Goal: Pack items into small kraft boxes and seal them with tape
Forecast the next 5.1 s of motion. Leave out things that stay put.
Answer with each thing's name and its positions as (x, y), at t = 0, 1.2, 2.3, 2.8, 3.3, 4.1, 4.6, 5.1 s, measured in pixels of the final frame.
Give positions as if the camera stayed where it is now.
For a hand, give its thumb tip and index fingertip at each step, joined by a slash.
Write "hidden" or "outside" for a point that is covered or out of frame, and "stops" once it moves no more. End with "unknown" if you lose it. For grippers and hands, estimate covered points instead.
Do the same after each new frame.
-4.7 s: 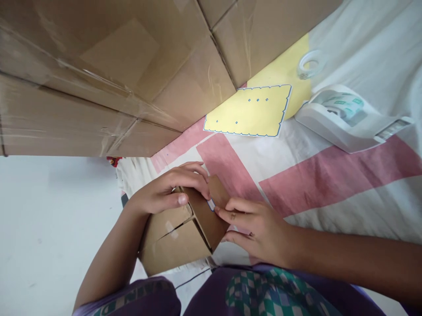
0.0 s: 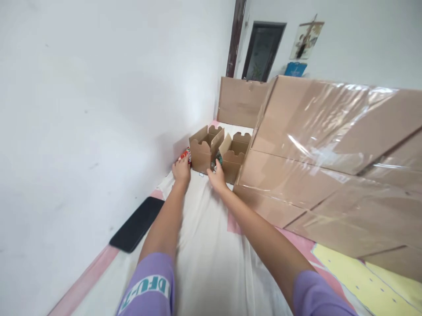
small kraft box: (206, 150) outside hidden hidden hidden outside outside outside
right hand: (208, 169)/(214, 158) outside unknown

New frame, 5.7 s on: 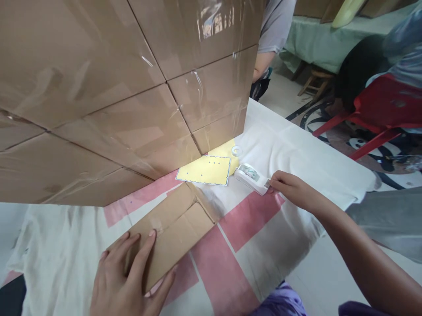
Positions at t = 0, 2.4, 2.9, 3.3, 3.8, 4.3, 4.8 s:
small kraft box: (168, 234) hidden hidden hidden (163, 229) (153, 232) (154, 233)
strip of clear tape: hidden hidden hidden hidden (253, 199) (168, 224) (155, 225)
right hand: (267, 181)/(273, 189) (265, 185)/(269, 197) (267, 185)/(273, 196) (267, 186)/(271, 196) (257, 200)/(254, 203) (162, 228)/(175, 231) (156, 234)/(161, 230)

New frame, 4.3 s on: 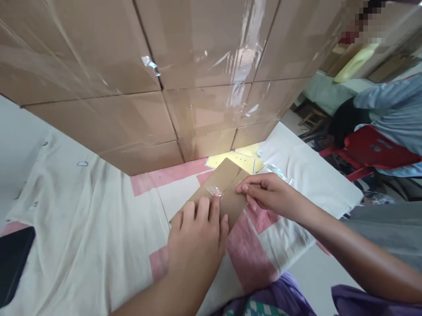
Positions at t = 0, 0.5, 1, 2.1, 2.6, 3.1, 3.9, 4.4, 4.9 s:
strip of clear tape: (236, 189) (223, 188) (215, 189) (216, 189) hidden hidden hidden hidden hidden
right hand: (237, 188)/(238, 197) (229, 194)/(226, 194) (217, 192)/(220, 193) (221, 191)/(219, 189) (223, 189)/(218, 181) (227, 191)/(218, 178) (225, 186)/(218, 178) (227, 186)/(220, 169) (221, 186)/(216, 174)

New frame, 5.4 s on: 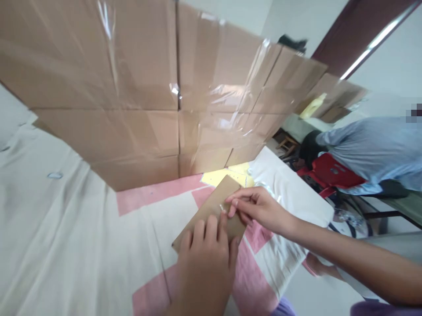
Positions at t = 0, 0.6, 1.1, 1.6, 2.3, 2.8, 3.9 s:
left hand: (233, 234)/(224, 213) (229, 232)/(226, 213) (228, 231)/(227, 213) (231, 233)/(225, 212) (237, 243)/(223, 217) (236, 242)/(224, 218) (240, 245)/(223, 216)
right hand: (230, 201)/(226, 205) (241, 206)/(234, 206) (244, 208)/(236, 203) (244, 215)/(233, 177) (225, 204)/(219, 176) (223, 204)/(218, 175) (224, 207)/(218, 172)

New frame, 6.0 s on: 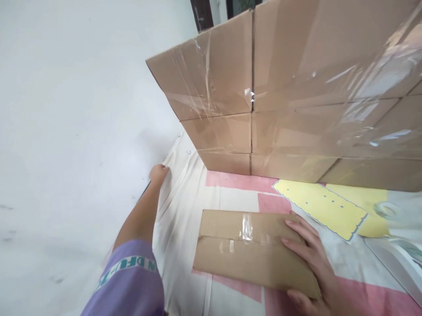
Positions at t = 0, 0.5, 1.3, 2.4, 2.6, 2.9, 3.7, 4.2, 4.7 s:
small kraft box: (254, 248) (253, 249) (293, 296) outside (259, 266) (250, 255) (248, 265) (248, 265) (243, 262)
small white and blue sticker: hidden hidden (310, 289) outside (359, 288) (313, 276) (291, 274) (287, 269) (280, 271)
left hand: (170, 167)/(166, 167) (169, 159)/(165, 160) (284, 284)/(295, 284) (322, 311)/(331, 271) (284, 277)/(270, 225) (261, 265)/(256, 220) (254, 282)/(254, 233) (253, 280)/(257, 235) (257, 295)/(254, 243)
right hand: (285, 285)/(281, 243) (285, 285)/(282, 242) (320, 310)/outside outside (358, 296)/(354, 277) (311, 280)/(317, 274) (293, 278)/(291, 274) (286, 271)/(286, 269) (281, 278)/(271, 239)

